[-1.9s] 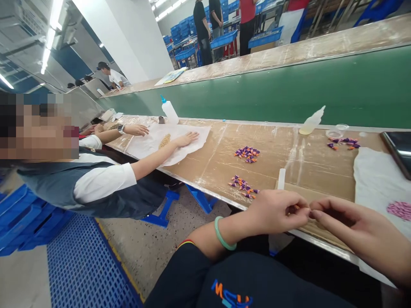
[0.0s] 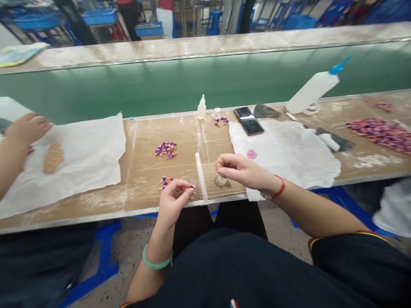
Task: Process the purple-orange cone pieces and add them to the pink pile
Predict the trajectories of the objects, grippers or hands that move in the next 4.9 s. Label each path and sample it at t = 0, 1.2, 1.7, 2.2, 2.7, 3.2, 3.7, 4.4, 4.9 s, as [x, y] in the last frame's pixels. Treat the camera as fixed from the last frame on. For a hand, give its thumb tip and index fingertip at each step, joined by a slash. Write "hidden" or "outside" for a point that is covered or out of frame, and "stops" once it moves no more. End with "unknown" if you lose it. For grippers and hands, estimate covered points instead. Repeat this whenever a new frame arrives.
purple-orange cone piece: [193, 187] [201, 193] [215, 195] [218, 194] [219, 194] [218, 194] [221, 198] [191, 190] [191, 190]
left hand: [195, 189]/[190, 189] [203, 195]/[198, 195] [217, 200]/[209, 200] [222, 201]/[214, 200] [224, 202]/[214, 201] [222, 199]/[214, 199] [217, 197]/[225, 200] [156, 157]/[157, 156] [156, 155]/[158, 154]
right hand: [216, 172]/[223, 173] [225, 177]/[230, 179] [218, 196]/[225, 197] [224, 196]/[229, 198] [225, 196]/[230, 201] [226, 195]/[228, 201] [240, 184]/[227, 186] [252, 166]/[246, 169] unknown

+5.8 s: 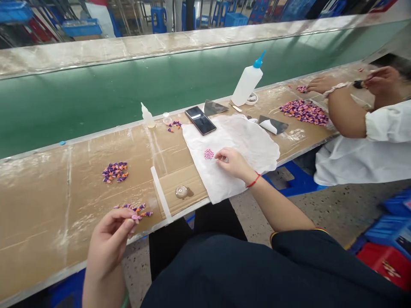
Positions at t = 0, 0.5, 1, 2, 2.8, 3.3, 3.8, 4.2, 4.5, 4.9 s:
purple-orange cone piece: [136, 218] [141, 221] [144, 223] [203, 184] [203, 192] [202, 195] [200, 192] [200, 192] [185, 192] [170, 210]
left hand: [135, 218]/[131, 218] [138, 222]/[136, 220] [140, 224]/[138, 223] [202, 186]/[202, 192] [205, 195]/[201, 202] [211, 195]/[199, 202] [200, 194]/[198, 202] [198, 194]/[198, 203] [180, 197]/[179, 198] [162, 219]/[160, 217]
right hand: [218, 161]/[217, 161] [216, 159]/[214, 162] [213, 159]/[213, 162] [205, 181]/[210, 187] [208, 191]/[208, 197] [211, 193]/[213, 201] [207, 192]/[208, 198] [204, 195]/[207, 198] [196, 193]/[202, 197] [187, 189]/[189, 189]

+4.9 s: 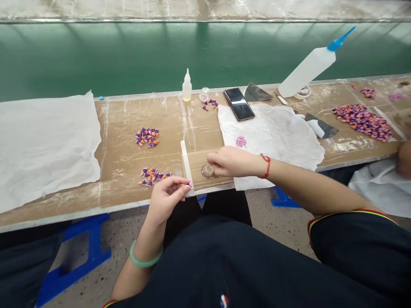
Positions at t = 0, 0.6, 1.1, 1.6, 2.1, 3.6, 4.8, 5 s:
purple-orange cone piece: [190, 184] [194, 184] [208, 183] [209, 184] [209, 185] [172, 184] hidden hidden
purple-orange cone piece: hidden hidden hidden hidden hidden [139, 140] [212, 178] [234, 180]
left hand: [193, 187]/[189, 185] [193, 187]/[189, 186] [212, 191]/[205, 188] [216, 193]/[211, 189] [218, 195]/[210, 192] [137, 148]/[142, 145] [215, 170]/[209, 175] [240, 173]/[233, 159]
right hand: [216, 167]/[220, 168] [211, 170]/[216, 170] [218, 185]/[224, 189] [221, 189]/[225, 193] [221, 189]/[223, 195] [253, 150]/[248, 155] [244, 146]/[246, 149] [246, 152]/[247, 156]

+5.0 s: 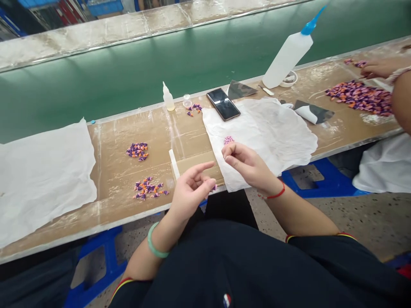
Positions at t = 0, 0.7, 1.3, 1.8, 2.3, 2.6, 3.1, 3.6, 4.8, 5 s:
purple-orange cone piece: [214, 187] [210, 190] [210, 183] [211, 181] [193, 182] [178, 190] [175, 190] [184, 194] stops
left hand: [215, 180]/[213, 165] [216, 183]/[214, 177] [213, 176]/[209, 181] [210, 178]/[212, 183] [193, 179]/[191, 183] [180, 191]/[178, 190] [178, 192]/[175, 192] [187, 201]/[182, 200] stops
right hand: [224, 156]/[227, 160] [215, 172]/[216, 176] [215, 175]/[213, 178] [214, 178]/[216, 183] [207, 176]/[211, 181] [201, 175]/[206, 176] [197, 173]/[202, 176] [187, 195]/[194, 194] [193, 194]/[196, 198] [192, 194]/[194, 198]

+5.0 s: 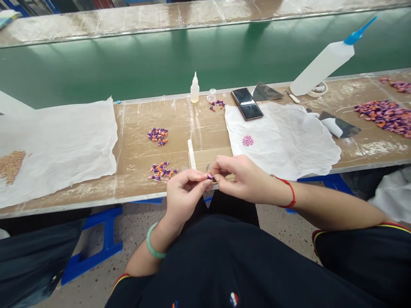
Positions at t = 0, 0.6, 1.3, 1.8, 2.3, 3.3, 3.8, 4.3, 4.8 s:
purple-orange cone piece: [211, 176] [167, 166] hidden hidden hidden hidden hidden hidden hidden
purple-orange cone piece: hidden hidden [162, 141] [179, 156] [185, 164] [230, 176] [226, 172] [219, 170] [211, 168]
left hand: [215, 182]/[207, 182] [166, 161]/[166, 160] [163, 143]/[162, 142] [179, 156]/[174, 157] [185, 161]/[181, 165] [238, 169]/[233, 171] [227, 167]/[225, 173] [228, 169]/[231, 175] [212, 165]/[208, 169]
right hand: [217, 177]/[218, 181] [240, 151]/[242, 154] [265, 140]/[263, 142] [252, 147]/[250, 148] [251, 148]/[251, 151] [238, 161]/[236, 166] [234, 166]/[233, 169] [233, 168]/[235, 174] [228, 163]/[232, 171]

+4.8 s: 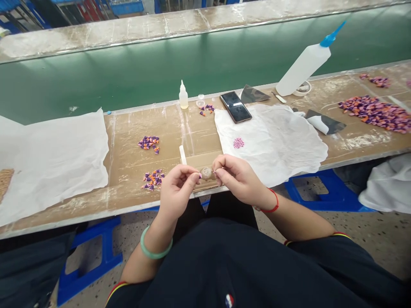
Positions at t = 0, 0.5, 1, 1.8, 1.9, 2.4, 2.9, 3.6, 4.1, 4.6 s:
purple-orange cone piece: [200, 175] [185, 180] [182, 180] [189, 184] [190, 183] [192, 180] [188, 176] [190, 177] [188, 177] [141, 184]
left hand: [199, 173]/[197, 176] [186, 181]/[185, 181] [186, 184]/[182, 182] [192, 190]/[188, 188] [193, 190]/[189, 187] [195, 185]/[190, 184] [190, 181]/[187, 178] [189, 180]/[189, 180] [188, 178]/[187, 179] [142, 185]/[142, 186]
right hand: [216, 170]/[220, 177] [208, 168]/[212, 173] [206, 169]/[211, 173] [194, 182]/[199, 187] [195, 182]/[199, 187] [197, 180]/[201, 186] [196, 176]/[197, 180] [196, 176]/[200, 183] [193, 176]/[196, 182] [188, 105]/[197, 100]

